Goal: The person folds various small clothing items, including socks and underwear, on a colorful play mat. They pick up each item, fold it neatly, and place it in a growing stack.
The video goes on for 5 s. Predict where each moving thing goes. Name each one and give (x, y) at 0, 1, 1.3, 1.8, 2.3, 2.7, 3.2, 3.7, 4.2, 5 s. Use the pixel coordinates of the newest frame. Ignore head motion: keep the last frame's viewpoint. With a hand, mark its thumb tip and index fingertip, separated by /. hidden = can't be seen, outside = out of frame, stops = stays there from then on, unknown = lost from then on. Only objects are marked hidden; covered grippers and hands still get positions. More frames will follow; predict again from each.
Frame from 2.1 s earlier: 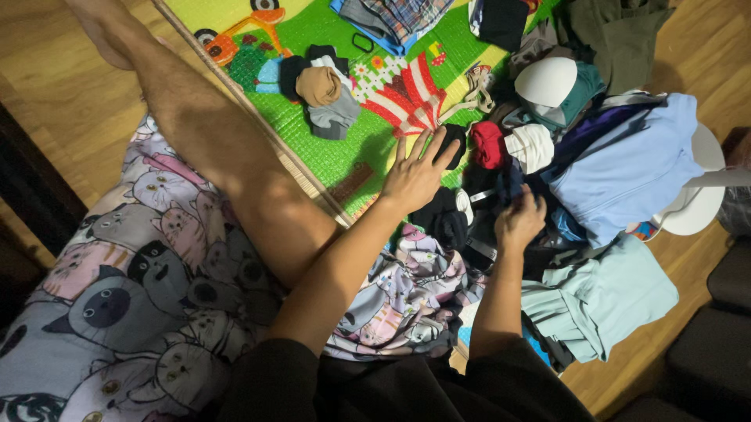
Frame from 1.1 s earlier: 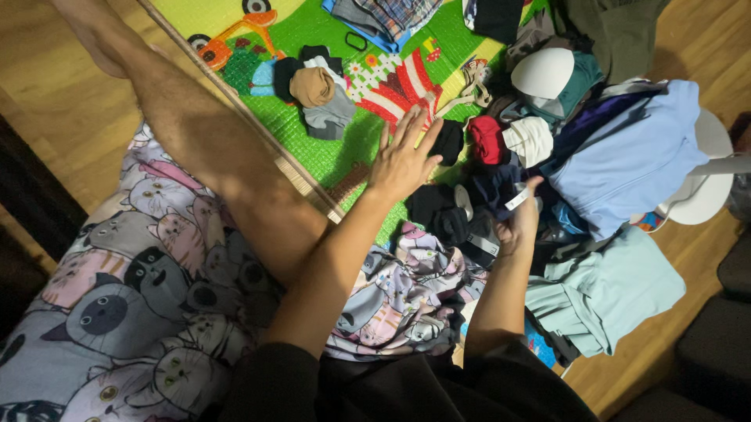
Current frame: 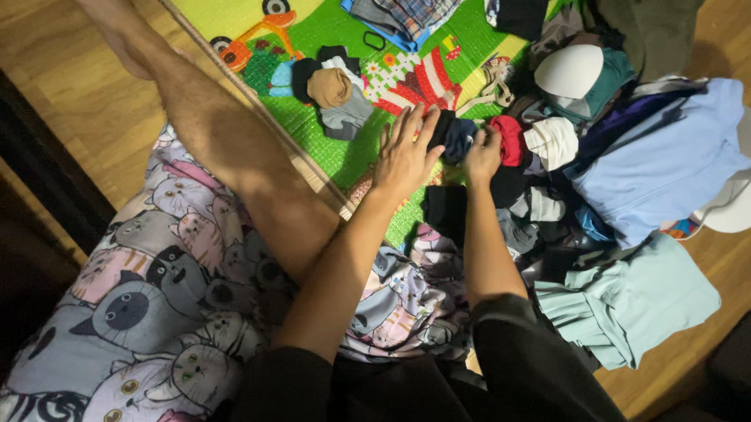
navy underwear with white tag: (461, 138) (445, 136) (443, 140) (467, 92) (467, 107) (463, 114) (463, 120) stops
small folded black underwear: (442, 125) (442, 125) (442, 125) (442, 93) (437, 108) (429, 114) stops
rolled black socks: (444, 204) (444, 204) (444, 204) (444, 204) (444, 204) (444, 204) (444, 204) (434, 219) (454, 165) (395, 122)
left hand: (442, 150)/(435, 108) (439, 153)/(435, 113) (438, 153)/(433, 112) (436, 151)/(432, 112) (436, 152)/(432, 114) (437, 158)/(435, 120) (448, 176)/(456, 135) (445, 180)/(459, 145) (425, 163)/(434, 124) (361, 110)/(354, 71)
right hand: (479, 130)/(489, 124) (433, 149)/(431, 129) (419, 157)/(419, 137) (442, 105)/(464, 79) (455, 111)/(470, 93) (454, 124)/(467, 107) (463, 192)/(469, 184) (427, 203)/(440, 180) (444, 178)/(464, 145) (340, 101)/(349, 71)

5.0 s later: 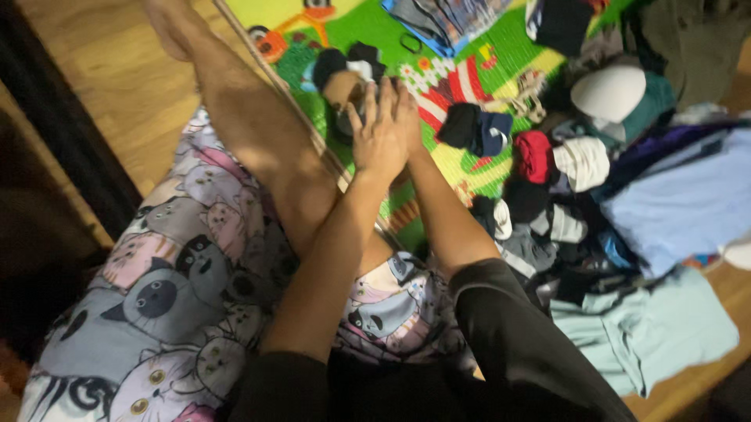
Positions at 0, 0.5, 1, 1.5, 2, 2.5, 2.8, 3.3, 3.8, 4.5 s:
rolled black socks: (428, 131) (395, 104) stops
folded dark underwear: hidden (481, 233) (481, 233) (476, 238) (479, 227) (495, 137) (494, 135) (487, 135) stops
left hand: (403, 123)/(400, 83) (415, 140)/(428, 98) (449, 154)/(465, 114) (466, 184)/(487, 150) (454, 181)/(468, 143) (455, 179)/(466, 140) (470, 183)/(488, 145) (488, 205)/(515, 173) (475, 200)/(496, 166) (505, 213)/(508, 172)
right hand: (377, 109)/(389, 79) (480, 158)/(489, 142) (516, 206)/(519, 198) (471, 248)/(492, 234) (483, 228)/(492, 215) (493, 140)/(510, 129) (494, 155)/(521, 138) (533, 217)/(556, 211) (514, 206)/(564, 197) (552, 212)/(549, 183)

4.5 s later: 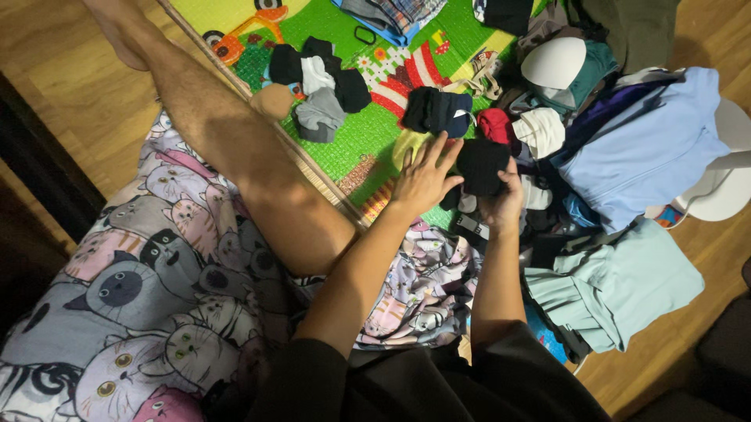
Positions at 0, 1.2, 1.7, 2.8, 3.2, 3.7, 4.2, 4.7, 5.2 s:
larger folded black underwear: (482, 166) (424, 131) (414, 108) (406, 95) stops
black underwear with lettered waistband: (472, 229) (472, 229) (472, 229) (472, 229) (472, 229) (483, 232) (472, 230) (492, 192) (464, 152)
left hand: (461, 180)/(458, 140) (423, 146)/(404, 114) (410, 137)/(391, 107) (402, 155)/(398, 109) (463, 192)/(478, 154) (457, 196)/(473, 158) (463, 201)/(485, 173) (475, 188)/(480, 154) (455, 137)/(455, 103)
right hand: (503, 174)/(498, 147) (418, 153)/(426, 129) (410, 134)/(418, 106) (443, 121)/(451, 115) (513, 201)/(520, 195) (493, 232)/(495, 220) (469, 235)/(474, 211) (482, 186)/(490, 159) (459, 157)/(474, 130)

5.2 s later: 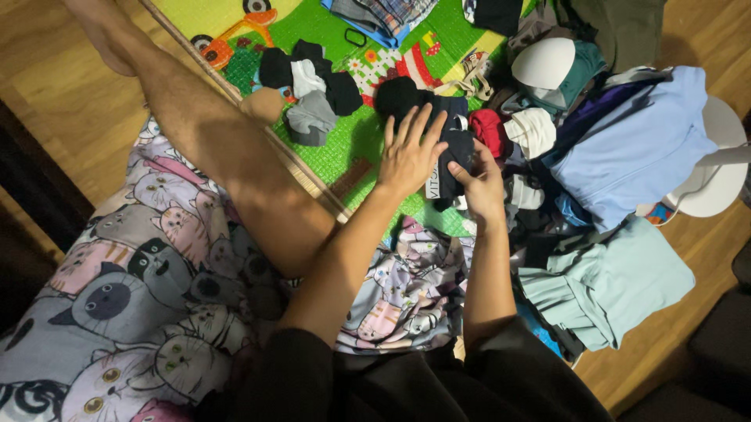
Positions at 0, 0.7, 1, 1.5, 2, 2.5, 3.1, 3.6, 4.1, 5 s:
black underwear with lettered waistband: (452, 164) (434, 141) (425, 130) (430, 120) (424, 115) stops
gray underwear: (490, 218) (490, 218) (490, 218) (490, 218) (491, 215) (493, 211) (505, 182) (456, 151) (423, 138) (457, 115)
left hand: (444, 145)/(444, 112) (418, 111)/(420, 81) (405, 124)/(408, 93) (408, 135)/(412, 103) (458, 159)/(465, 127) (476, 195)/(490, 166) (471, 178)/(483, 145) (450, 153)/(439, 121) (417, 140)/(404, 110) (435, 155)/(426, 117)
right hand: (449, 165)/(464, 137) (437, 147)/(446, 128) (423, 134)/(444, 110) (409, 136)/(426, 103) (457, 160)/(477, 122) (484, 227)/(489, 203) (504, 194)/(510, 175) (464, 149)/(461, 136) (416, 164)/(424, 135) (456, 127)/(462, 108)

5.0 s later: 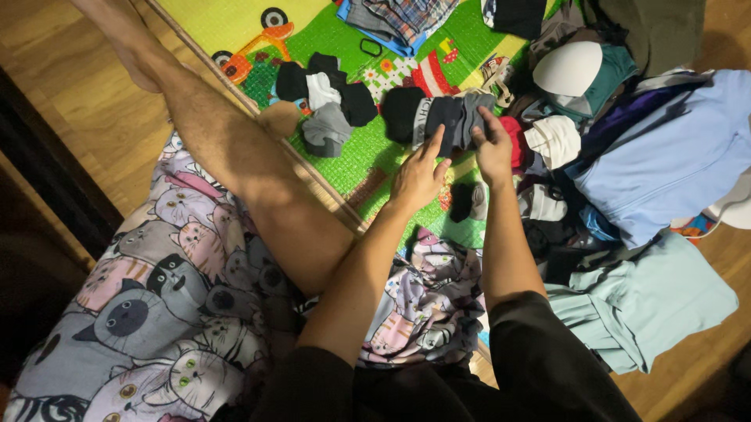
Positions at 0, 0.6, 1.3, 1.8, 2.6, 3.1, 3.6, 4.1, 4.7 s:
rolled white socks: (479, 200) (479, 200) (481, 195) (457, 179) (318, 70) (313, 100) stops
small rolled black socks: (461, 200) (461, 200) (461, 200) (461, 200) (461, 200) (459, 195) (456, 189) (432, 158) (320, 81)
left hand: (449, 161)/(439, 122) (449, 166)/(437, 128) (451, 176)/(445, 139) (454, 179)/(457, 156) (312, 84)/(294, 43) (403, 123)/(400, 78) (445, 174)/(450, 139) (416, 155)/(419, 118) (301, 87)/(287, 40)
right hand: (472, 131)/(479, 110) (488, 136)/(496, 119) (484, 201)/(493, 186) (466, 186)/(472, 163) (324, 100)/(321, 83) (400, 128)/(401, 119) (448, 198)/(467, 189) (428, 160)/(442, 147) (313, 85)/(321, 71)

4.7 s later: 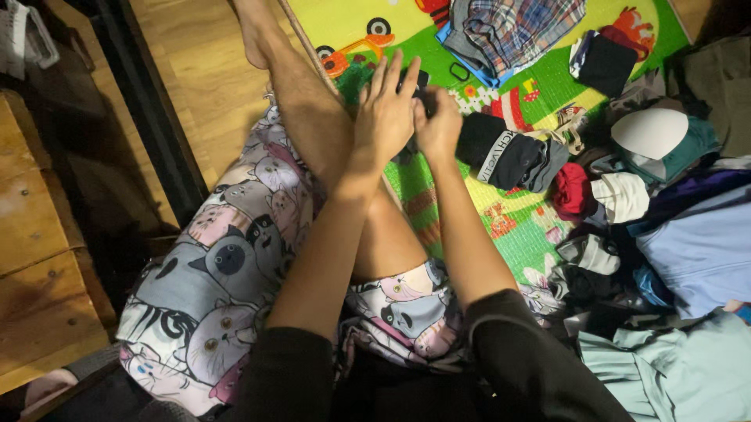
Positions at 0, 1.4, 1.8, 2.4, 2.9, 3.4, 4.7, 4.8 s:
small rolled black socks: (424, 100) (436, 112) stops
rolled light gray socks: (598, 254) (608, 262) (601, 252) (566, 234) (535, 195) (419, 103) (419, 122) (419, 122)
rolled gray socks: (571, 250) (571, 250) (571, 250) (571, 250) (571, 250) (571, 250) (583, 246) (586, 243)
left hand: (412, 103)/(415, 59) (554, 247)/(586, 225) (545, 247)/(577, 222) (550, 244)/(572, 213) (510, 196)/(538, 172) (410, 102)/(420, 67) (557, 246)/(583, 231) (552, 246)/(577, 231)
right hand: (416, 102)/(427, 91) (593, 270)/(630, 268) (592, 263)/(629, 263) (568, 250)/(586, 226) (527, 200)/(542, 185) (413, 107)/(423, 92) (576, 247)/(602, 247) (572, 243)/(601, 245)

